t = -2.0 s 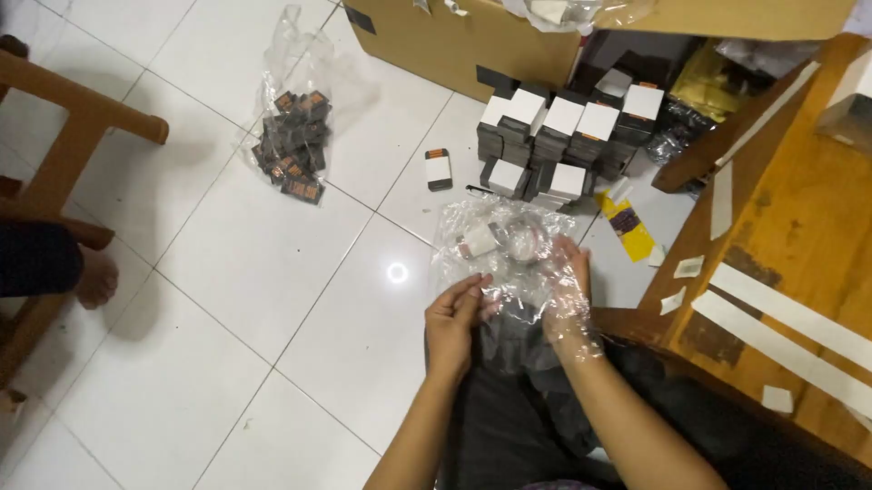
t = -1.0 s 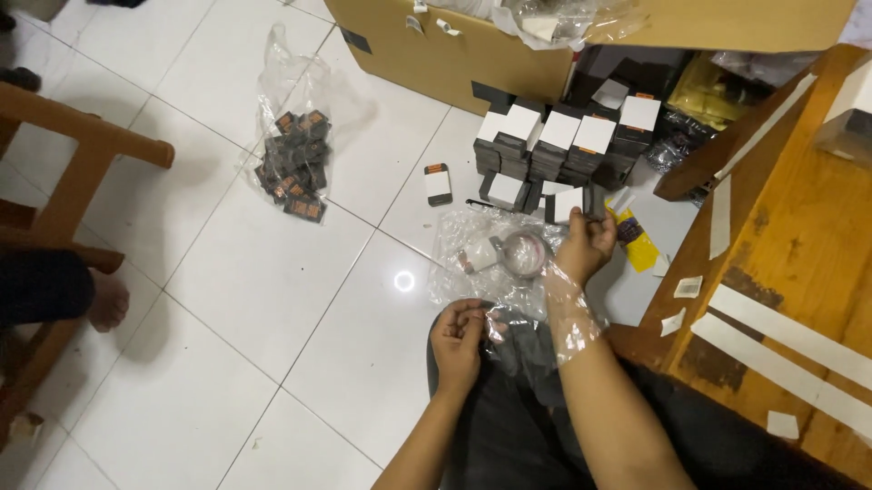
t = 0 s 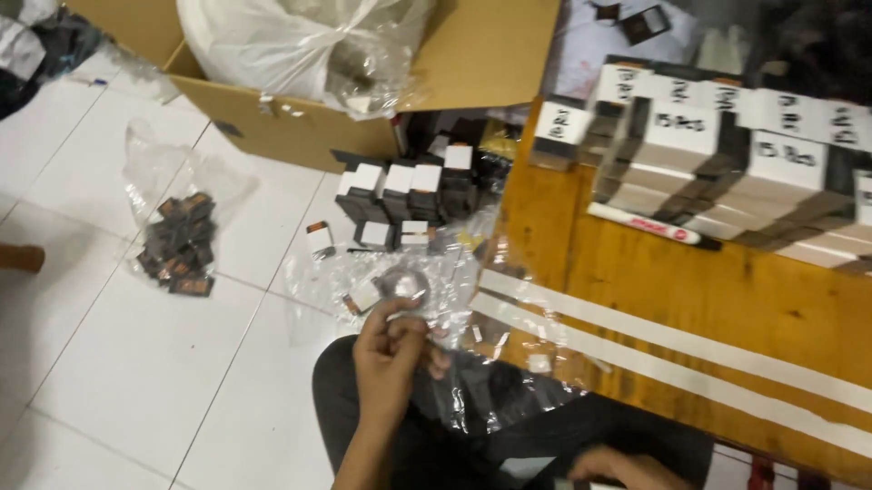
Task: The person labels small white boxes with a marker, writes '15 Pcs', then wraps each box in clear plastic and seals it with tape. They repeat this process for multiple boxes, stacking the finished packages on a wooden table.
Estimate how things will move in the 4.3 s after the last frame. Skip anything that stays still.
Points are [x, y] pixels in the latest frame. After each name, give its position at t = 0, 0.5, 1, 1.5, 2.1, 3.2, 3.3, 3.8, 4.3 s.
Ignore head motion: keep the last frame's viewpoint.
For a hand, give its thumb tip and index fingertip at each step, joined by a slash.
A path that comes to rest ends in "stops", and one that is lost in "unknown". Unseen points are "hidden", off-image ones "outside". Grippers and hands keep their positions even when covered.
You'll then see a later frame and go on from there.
black and white box bundle: [476, 351] [630, 344] [580, 302] [575, 308] [572, 312] [580, 316] stops
clear plastic wrapping sheet: [507, 347] [555, 312] [569, 293] stops
white Snowman marker: [650, 226] [650, 226] [604, 213] [648, 247] [665, 315] [662, 294] [663, 305] [663, 312] [691, 331]
black marker cap: [708, 244] [708, 244] hidden hidden [577, 326] [557, 379] [587, 380] [622, 387] [651, 415]
left hand: [423, 326]/[419, 309] [529, 286]/[496, 228] [571, 333]/[549, 286] [564, 344]/[549, 293] [569, 345]/[549, 296] [583, 383]/[576, 369] [615, 387]/[603, 373] [657, 389]/[626, 377] [671, 407]/[664, 378]
right hand: outside/[569, 474] [628, 376]/[605, 299] [633, 238]/[632, 213] [669, 248]/[653, 236] [632, 309]/[604, 317] [672, 267]/[656, 309] [646, 299]/[656, 296] [648, 309]/[685, 307] [648, 321]/[707, 342]

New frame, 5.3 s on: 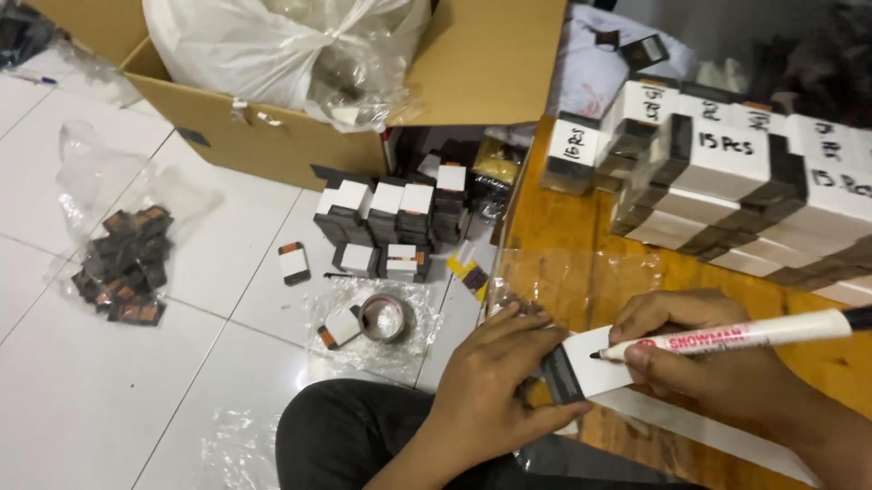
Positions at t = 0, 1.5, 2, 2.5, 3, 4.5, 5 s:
white Snowman marker: [729, 335] [709, 347] [704, 342] [703, 343] [704, 349] [721, 351] [722, 340]
black marker cap: [858, 318] hidden [811, 329] [810, 331] [809, 337] [831, 337] [833, 330]
right hand: [625, 348]/[624, 356] [602, 357]/[624, 370] [598, 351]/[623, 366] [599, 351]/[621, 366] [601, 360]/[615, 367] [613, 361]/[631, 370] [614, 349]/[621, 355]

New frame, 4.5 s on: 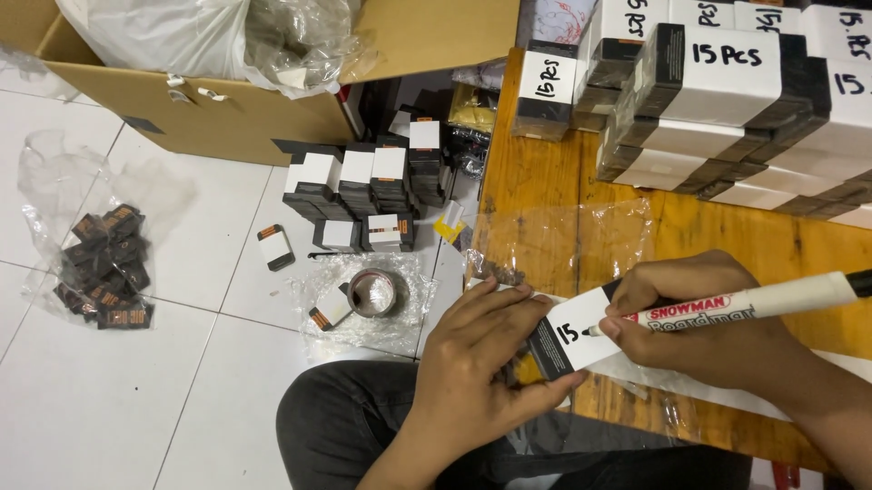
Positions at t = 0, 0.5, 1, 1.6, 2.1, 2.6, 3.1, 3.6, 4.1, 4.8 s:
white Snowman marker: [726, 308] [727, 294] [726, 298] [730, 299] [734, 291] [731, 296] [735, 294] [751, 285] stops
black marker cap: [860, 283] [862, 272] [861, 270] [862, 278] outside [864, 274] [869, 271] outside outside outside
left hand: [584, 378]/[552, 304] [581, 376]/[550, 302] [584, 374]/[551, 307] [581, 376]/[549, 306] [581, 378]/[548, 308] [581, 376]/[548, 306] [579, 378]/[549, 308] [582, 381]/[549, 308] [581, 379]/[548, 306] [591, 377]/[569, 318]
right hand: [604, 328]/[624, 337] [605, 314]/[614, 320] [607, 321]/[641, 335] [610, 307]/[626, 322] [619, 306]/[653, 318] [611, 310]/[642, 329] [615, 306]/[643, 324] [630, 298]/[663, 313] [623, 295]/[659, 316] [624, 297]/[667, 321]

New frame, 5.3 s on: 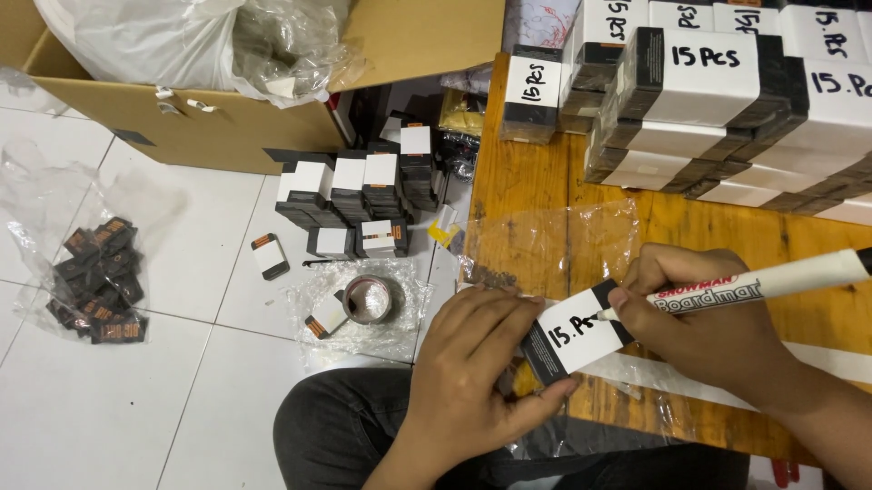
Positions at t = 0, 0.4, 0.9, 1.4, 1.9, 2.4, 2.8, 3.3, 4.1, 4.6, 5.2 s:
black and white box bundle: [578, 332] [579, 332] [577, 332] [577, 332] [576, 331] [576, 332] [575, 331] [582, 335] [592, 346] stops
white Snowman marker: [736, 287] [738, 287] [735, 288] [741, 294] [735, 296] [731, 297] [725, 294] [777, 292] outside [869, 321] [777, 325]
black marker cap: [865, 261] [869, 260] [861, 263] [859, 265] [858, 267] [857, 269] [852, 268] [788, 368] outside [555, 427] [631, 421]
left hand: [581, 378]/[542, 306] [579, 380]/[542, 307] [579, 379]/[540, 307] [578, 378]/[539, 309] [577, 378]/[541, 309] [577, 378]/[540, 309] [575, 378]/[540, 309] [586, 409]/[539, 300] outside/[714, 481] [574, 443]/[544, 432] [650, 446]/[628, 439]
right hand: [612, 296]/[656, 322] [618, 294]/[654, 320] [612, 295]/[657, 320] [617, 299]/[649, 322] [611, 302]/[652, 325] [612, 306]/[647, 325] [604, 306]/[631, 327] [695, 226]/[675, 256] outside/[864, 272] [840, 306]/[770, 332] [699, 336]/[715, 358]

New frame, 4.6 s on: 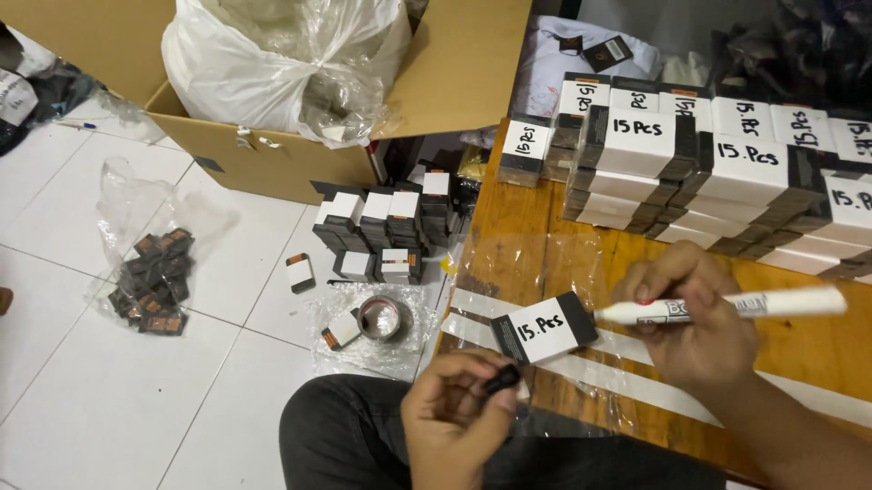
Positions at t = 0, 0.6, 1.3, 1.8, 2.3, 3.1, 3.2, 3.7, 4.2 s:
black and white box bundle: [544, 329] [544, 329] [544, 329] [544, 329] [544, 329] [583, 323] [567, 323] [543, 327] [541, 322]
white Snowman marker: [722, 308] [677, 323] [661, 353] [682, 289] [651, 325] [722, 251] stops
black marker cap: [500, 380] [555, 378] [561, 397] [611, 362] [697, 378] [772, 265] stops
left hand: [514, 394]/[490, 379] [565, 393]/[549, 385] [581, 407]/[558, 402] [544, 413]/[544, 390] [469, 273]/[461, 272] [461, 271]/[459, 278] [460, 271]/[458, 279] [465, 270]/[458, 268] [468, 273]/[468, 269]
right hand: [687, 288]/[649, 309] [616, 323]/[631, 343] [594, 364]/[611, 375] [650, 280]/[634, 323] [606, 324]/[685, 308] [586, 362]/[560, 273] [574, 366]/[557, 245] [545, 365]/[523, 273] [558, 314]/[567, 222]

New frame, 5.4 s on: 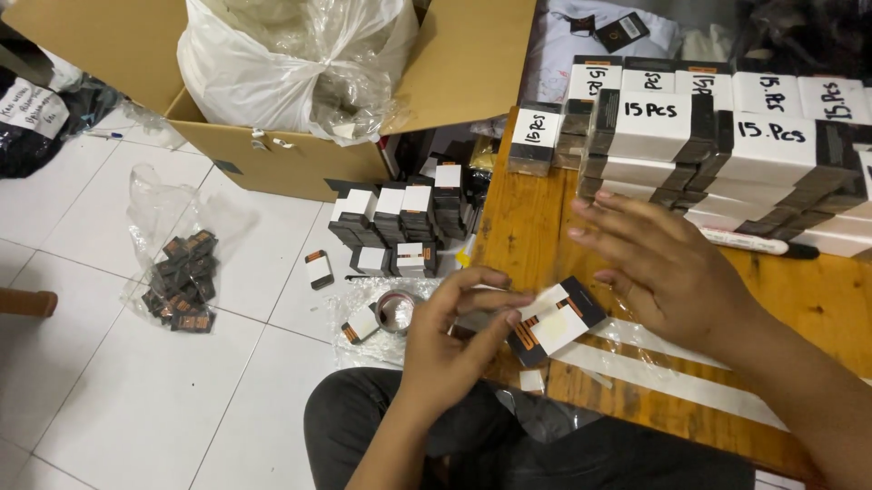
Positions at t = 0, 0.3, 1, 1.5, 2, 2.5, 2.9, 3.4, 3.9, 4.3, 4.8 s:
clear plastic wrapping sheet: [559, 324] [562, 326] [573, 345] [570, 351] [564, 351] [567, 343] [563, 333] [566, 344] [565, 355] [572, 339] [575, 339]
left hand: [520, 315]/[507, 282] [526, 333]/[521, 292] [526, 351]/[546, 351] [537, 357]/[524, 370] [528, 361]/[530, 359] [511, 328]/[491, 294] [479, 298]/[478, 295] [475, 325]/[488, 320] [513, 377]/[510, 367] [555, 354]/[556, 340] [565, 361]/[560, 336]
right hand: [603, 275]/[574, 233] [598, 272]/[573, 225] [611, 321]/[584, 289] [595, 339]/[596, 331] [587, 339]/[578, 324] [605, 287]/[582, 263] [612, 262]/[595, 244] [618, 285]/[612, 274] [587, 347]/[580, 341] [579, 340]/[590, 337] [578, 336]/[603, 336]

